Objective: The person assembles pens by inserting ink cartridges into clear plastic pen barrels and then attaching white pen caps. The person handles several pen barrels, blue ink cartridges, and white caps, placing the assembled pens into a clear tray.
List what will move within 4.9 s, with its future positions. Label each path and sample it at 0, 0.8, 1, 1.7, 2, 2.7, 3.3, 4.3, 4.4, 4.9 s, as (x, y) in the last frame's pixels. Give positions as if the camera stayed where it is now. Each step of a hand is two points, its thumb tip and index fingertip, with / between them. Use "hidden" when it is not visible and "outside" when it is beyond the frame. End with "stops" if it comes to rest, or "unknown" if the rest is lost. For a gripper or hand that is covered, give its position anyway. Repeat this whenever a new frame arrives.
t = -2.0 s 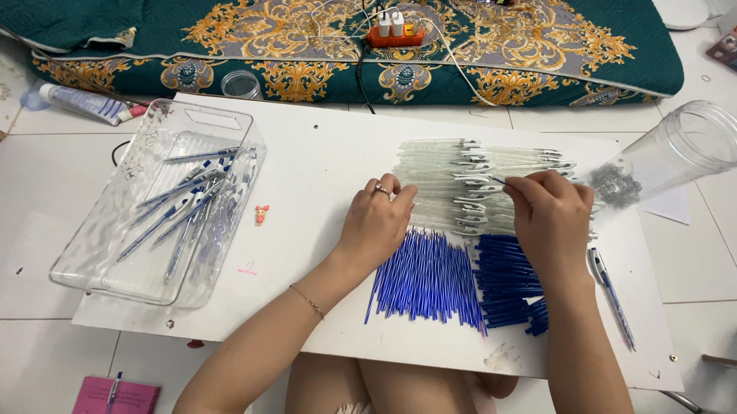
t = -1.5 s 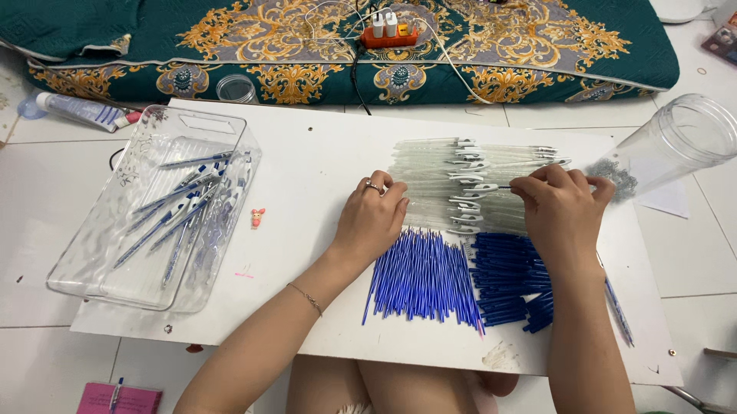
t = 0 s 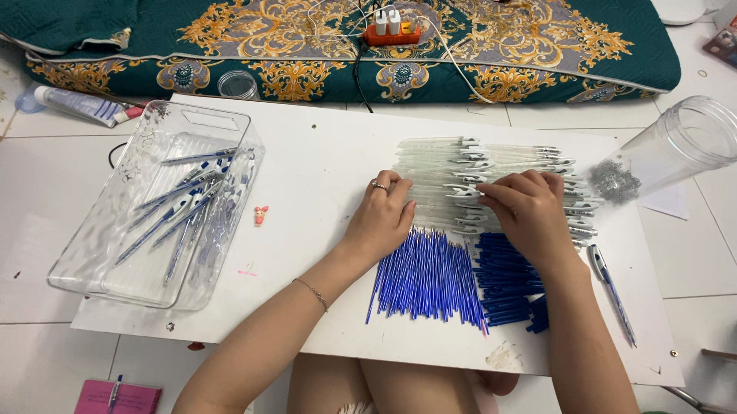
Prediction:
thin blue ink cartridge: hidden hidden (537, 195) (448, 183) hidden hidden hidden hidden hidden hidden
clear pen barrel with white clip: (438, 187) (447, 200) (447, 211) (434, 197) (436, 203) (430, 213) (433, 202) (428, 198) stops
dark blue pen plunger: hidden hidden hidden hidden hidden (522, 253) (503, 194) (475, 204) (473, 204) (465, 209)
left hand: (411, 205)/(409, 186) (435, 212)/(436, 203) (440, 219)/(436, 214) (431, 208)/(432, 212) (433, 212)/(431, 213) (438, 213)/(444, 205) (433, 204)/(435, 198) (421, 192)/(419, 195) (420, 195)/(422, 197) (409, 188)/(418, 197)
right hand: (482, 195)/(481, 189) (504, 200)/(473, 203) (500, 203)/(470, 216) (482, 245)/(482, 243) (517, 274)/(506, 269) (515, 263)/(510, 261) (497, 194)/(492, 185) (493, 196)/(479, 207) (486, 198)/(474, 207) (472, 208)/(458, 209)

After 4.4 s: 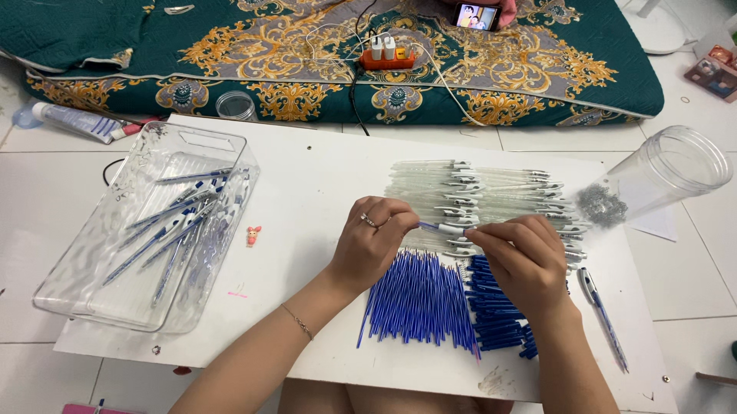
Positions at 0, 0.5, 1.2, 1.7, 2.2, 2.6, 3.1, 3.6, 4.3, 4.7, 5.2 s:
clear pen barrel with white clip: (423, 224) (419, 226) (418, 219) (369, 172) (212, 182) hidden hidden hidden hidden hidden hidden
thin blue ink cartridge: hidden hidden hidden hidden hidden hidden (377, 285) (378, 285) (384, 267) (412, 244) (428, 254)
left hand: (415, 220)/(416, 223) (404, 214)/(412, 222) (407, 214)/(410, 218) (354, 175)/(359, 183) (198, 194)/(194, 192) (286, 177)/(274, 163) (381, 277)/(356, 287) (382, 272)/(363, 283) (386, 270)/(370, 281) (409, 253)/(408, 256) (419, 263)/(420, 266)
right hand: (480, 225)/(468, 235) (466, 235)/(452, 237) (468, 228)/(467, 224) (463, 229)/(460, 216) (464, 265)/(466, 267) (466, 265)/(468, 266) (470, 266)/(476, 271) (463, 268)/(471, 274) (466, 233)/(455, 227) (463, 230)/(459, 219) (460, 226)/(456, 218)

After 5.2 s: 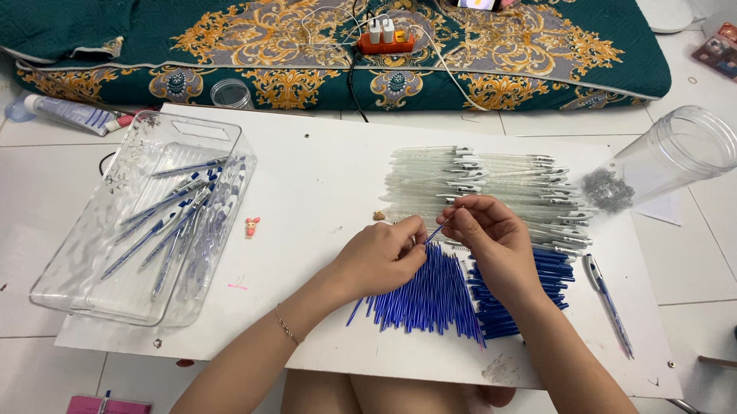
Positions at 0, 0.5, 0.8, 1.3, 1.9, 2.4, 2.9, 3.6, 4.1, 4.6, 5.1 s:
thin blue ink cartridge: (427, 239) (420, 223) (417, 222) (419, 224) (420, 227) (428, 233) (430, 236) (424, 259) (421, 217) hidden hidden
clear pen barrel with white clip: hidden hidden hidden hidden (489, 193) (512, 189) (512, 188) (465, 207) (436, 232) (422, 224) (423, 226)
left hand: (418, 248)/(419, 251) (415, 234)/(417, 236) (413, 230)/(414, 233) (413, 233)/(412, 235) (414, 236)/(414, 237) (424, 239)/(421, 243) (423, 243)/(423, 244) (432, 244)/(457, 219) (424, 226)/(431, 215) (432, 231)/(434, 227) (431, 234)/(433, 229)
right hand: (460, 210)/(455, 202) (463, 209)/(460, 192) (461, 215)/(460, 197) (464, 213)/(465, 208) (476, 208)/(465, 196) (480, 202)/(478, 196) (478, 205)/(475, 196) (471, 220)/(449, 207) (501, 262)/(490, 252) (501, 270)/(495, 266) (506, 274)/(502, 272)

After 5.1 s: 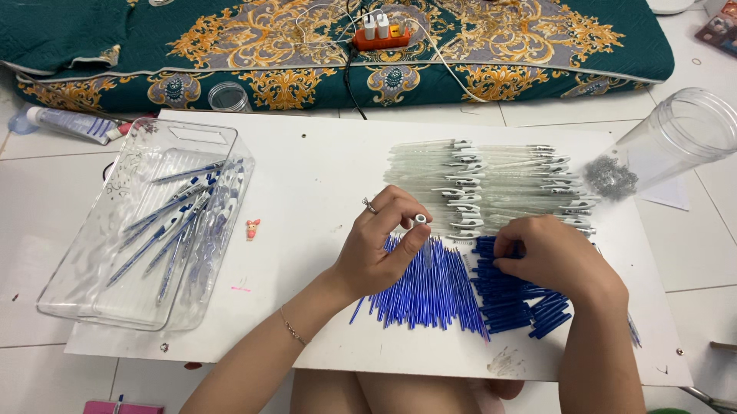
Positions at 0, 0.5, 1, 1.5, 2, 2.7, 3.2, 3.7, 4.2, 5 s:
clear pen barrel with white clip: (418, 221) (413, 218) (419, 224) (414, 233) (391, 224) (373, 217) (381, 225) (385, 226) (386, 227) (218, 131)
dark blue pen plunger: hidden hidden (514, 253) (482, 211) (454, 232) (448, 215) (435, 232) (433, 228) (435, 229) hidden
left hand: (426, 228)/(428, 224) (420, 222)/(422, 225) (429, 231)/(430, 224) (443, 241)/(431, 227) (436, 228)/(437, 225) (423, 217)/(421, 209) (431, 226)/(431, 222) (429, 232)/(415, 212) (430, 233)/(417, 212) (240, 145)/(238, 127)
right hand: (507, 266)/(503, 264) (514, 267)/(506, 267) (511, 267)/(508, 272) (487, 219)/(484, 206) (461, 228)/(450, 224) (461, 216)/(456, 204) (441, 226)/(436, 227) (442, 221)/(439, 227) (445, 219)/(442, 228) (441, 231)/(434, 241)

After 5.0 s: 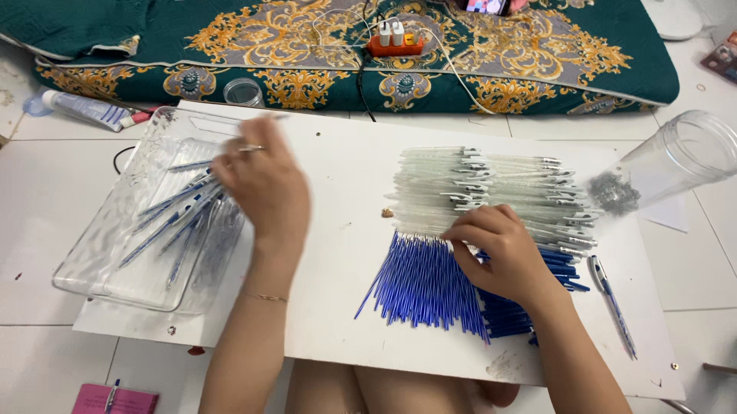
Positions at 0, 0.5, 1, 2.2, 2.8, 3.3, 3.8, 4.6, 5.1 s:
thin blue ink cartridge: (377, 278) (377, 278) (375, 275) (434, 254) (432, 258) (432, 255) (430, 258) (433, 252) (432, 252)
clear pen barrel with white clip: hidden hidden hidden hidden hidden hidden hidden (496, 210) (518, 178)
left hand: (264, 139)/(263, 121) (281, 169)/(269, 159) (366, 283)/(362, 276) (425, 263)/(417, 275) (425, 266)/(419, 278) (427, 259)/(420, 273) stops
right hand: (453, 235)/(446, 244) (479, 267)/(485, 270) (473, 272)/(481, 276) (469, 225)/(467, 210) (456, 230)/(453, 216) (463, 223)/(464, 203) (448, 239)/(450, 222) (470, 230)/(467, 218) (499, 201)/(493, 202)

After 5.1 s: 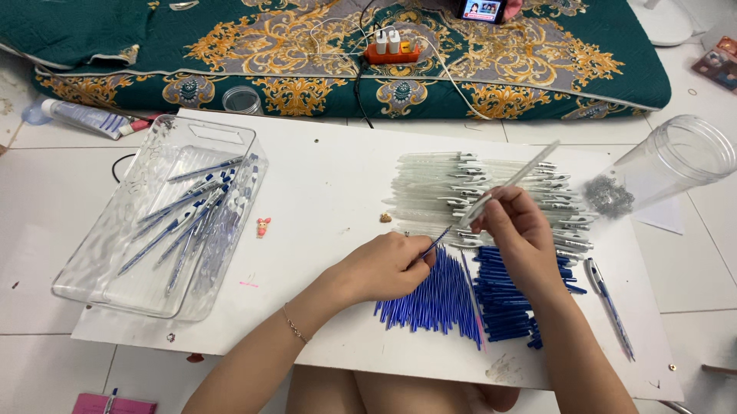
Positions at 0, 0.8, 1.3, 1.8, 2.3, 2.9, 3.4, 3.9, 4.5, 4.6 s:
thin blue ink cartridge: (425, 252) (444, 263) (426, 213) hidden hidden hidden hidden hidden hidden hidden
clear pen barrel with white clip: (511, 182) (449, 224) (425, 214) (427, 217) (425, 219) (422, 233) (412, 234) (405, 222) (238, 131) (205, 159)
dark blue pen plunger: hidden hidden hidden (514, 251) (511, 253) (477, 230) (466, 238) (470, 224) (265, 122) (228, 139)
left hand: (420, 263)/(418, 274) (438, 245)/(474, 238) (430, 224)/(444, 206) (436, 227)/(444, 214) (433, 224)/(446, 215) (439, 238)/(446, 222) (445, 238)/(452, 228) (439, 229)/(438, 210) (256, 149)/(256, 122) (235, 177)/(210, 145)
right hand: (493, 205)/(488, 206) (455, 227)/(450, 252) (499, 253)/(493, 251) (501, 265)/(492, 255) (500, 262)/(498, 261) (481, 229)/(478, 232) (461, 240)/(455, 226) (477, 225)/(474, 219) (467, 241)/(469, 239) (472, 258)/(472, 256)

